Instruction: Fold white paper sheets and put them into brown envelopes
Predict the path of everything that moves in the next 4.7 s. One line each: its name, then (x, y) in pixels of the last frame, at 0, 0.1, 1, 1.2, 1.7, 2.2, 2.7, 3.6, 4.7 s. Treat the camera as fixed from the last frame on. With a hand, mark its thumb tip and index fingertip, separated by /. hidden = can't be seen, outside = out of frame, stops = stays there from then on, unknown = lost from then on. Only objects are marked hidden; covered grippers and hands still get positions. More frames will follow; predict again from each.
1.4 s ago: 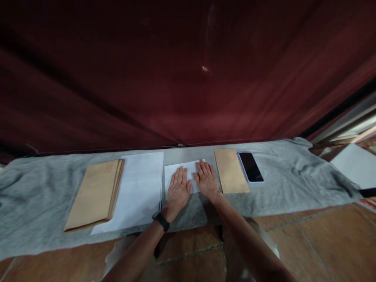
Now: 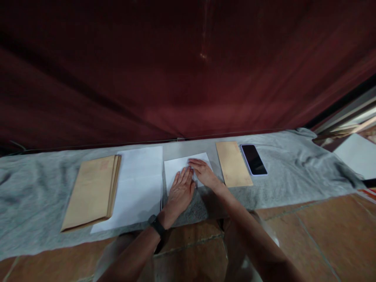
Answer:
left hand: (193, 183)/(193, 171) (196, 188)/(195, 175) (191, 179)/(193, 169) (190, 174)/(192, 164) (187, 171)/(189, 160) (182, 170)/(178, 159) (187, 178)/(185, 165) (198, 191)/(197, 176) (187, 175)/(188, 166)
right hand: (194, 168)/(186, 165) (194, 168)/(186, 165) (195, 186)/(188, 188) (195, 191)/(188, 192) (191, 174)/(187, 166) (194, 170)/(196, 158) (197, 168)/(200, 157) (196, 169)/(195, 160) (188, 182)/(185, 170)

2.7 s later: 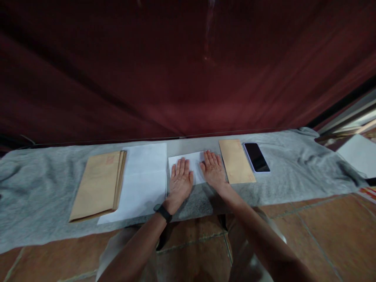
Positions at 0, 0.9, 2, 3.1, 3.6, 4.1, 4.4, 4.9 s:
folded white paper sheet: (192, 168) (192, 169) (193, 168) (192, 168) (192, 162) (197, 165) (193, 176) (194, 182)
left hand: (190, 174)/(188, 161) (201, 186)/(201, 172) (191, 171)/(191, 162) (185, 163)/(187, 156) (165, 151)/(170, 145) (185, 164)/(188, 161) (187, 175)/(189, 165) (190, 173)/(195, 166)
right hand: (200, 165)/(203, 154) (200, 166)/(198, 157) (191, 177)/(189, 166) (197, 185)/(192, 177) (203, 176)/(194, 168) (209, 165)/(207, 163) (210, 167)/(213, 155) (194, 182)/(189, 170)

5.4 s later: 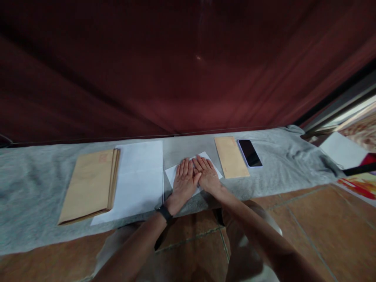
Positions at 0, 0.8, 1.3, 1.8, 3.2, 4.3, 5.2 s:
folded white paper sheet: (192, 176) (192, 175) (192, 175) (191, 176) (186, 166) (185, 171) (185, 170)
left hand: (197, 172)/(192, 160) (191, 186)/(189, 169) (192, 191)/(186, 175) (182, 168)/(180, 163) (178, 174)/(173, 173) (178, 177)/(175, 179) (174, 177)/(173, 165)
right hand: (195, 171)/(193, 161) (190, 179)/(188, 166) (200, 172)/(201, 159) (200, 171)/(201, 159) (202, 181)/(190, 176) (201, 171)/(203, 177) (200, 168)/(201, 171)

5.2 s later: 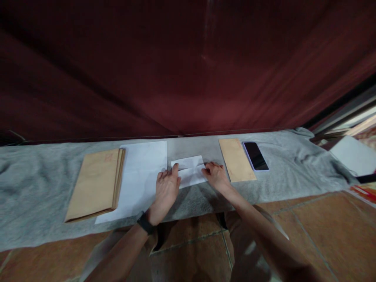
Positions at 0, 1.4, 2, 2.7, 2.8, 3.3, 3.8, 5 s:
folded white paper sheet: (189, 172) (189, 169) (190, 170) (189, 171) (190, 171) (189, 170) (188, 169) (194, 144)
left hand: (177, 178)/(177, 166) (193, 183)/(195, 178) (198, 185)/(196, 174) (199, 185)/(195, 172) (199, 185)/(195, 171) (201, 184)/(195, 169) (200, 183)/(193, 168) (180, 161)/(163, 143)
right hand: (204, 170)/(205, 173) (202, 166)/(204, 168) (203, 166)/(205, 168) (203, 164)/(205, 166) (203, 164)/(205, 165) (202, 162)/(205, 162) (201, 159)/(202, 155) (210, 156)/(211, 157)

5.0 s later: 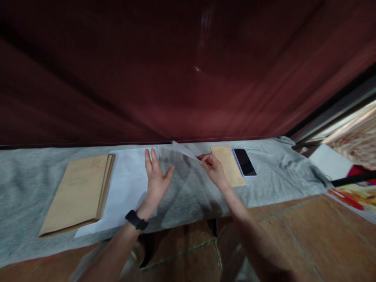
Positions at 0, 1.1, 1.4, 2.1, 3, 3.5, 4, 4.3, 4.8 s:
folded white paper sheet: (186, 151) (188, 180) stops
left hand: (172, 168)/(155, 150) (192, 185)/(195, 174) (191, 186)/(193, 174) (192, 185)/(194, 171) (191, 186)/(189, 172) (186, 184)/(185, 171) (181, 182)/(177, 168) (182, 182)/(180, 168) (186, 184)/(184, 170)
right hand: (201, 162)/(202, 163) (202, 190)/(193, 186) (193, 181)/(187, 173) (186, 180)/(187, 169) (196, 183)/(196, 172) (193, 180)/(192, 168) (194, 179)/(197, 167) (195, 178)/(196, 166) (192, 182)/(193, 169)

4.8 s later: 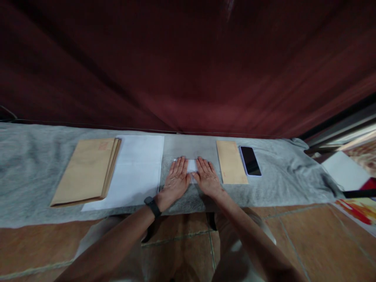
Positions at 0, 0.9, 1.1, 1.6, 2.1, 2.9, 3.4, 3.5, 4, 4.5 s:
left hand: (187, 175)/(187, 161) (188, 176)/(194, 162) (192, 178)/(198, 165) (196, 178)/(198, 167) (195, 179)/(198, 168) (196, 178)/(197, 166) (195, 177)/(193, 164) (192, 175)/(190, 162) (186, 172)/(186, 159) (185, 170)/(183, 156)
right hand: (193, 174)/(196, 161) (206, 164)/(201, 163) (207, 163)/(202, 164) (198, 165)/(195, 159) (191, 171)/(191, 160) (199, 172)/(199, 160) (203, 168)/(200, 160) (204, 167)/(201, 159) (193, 175)/(195, 162) (202, 173)/(203, 161)

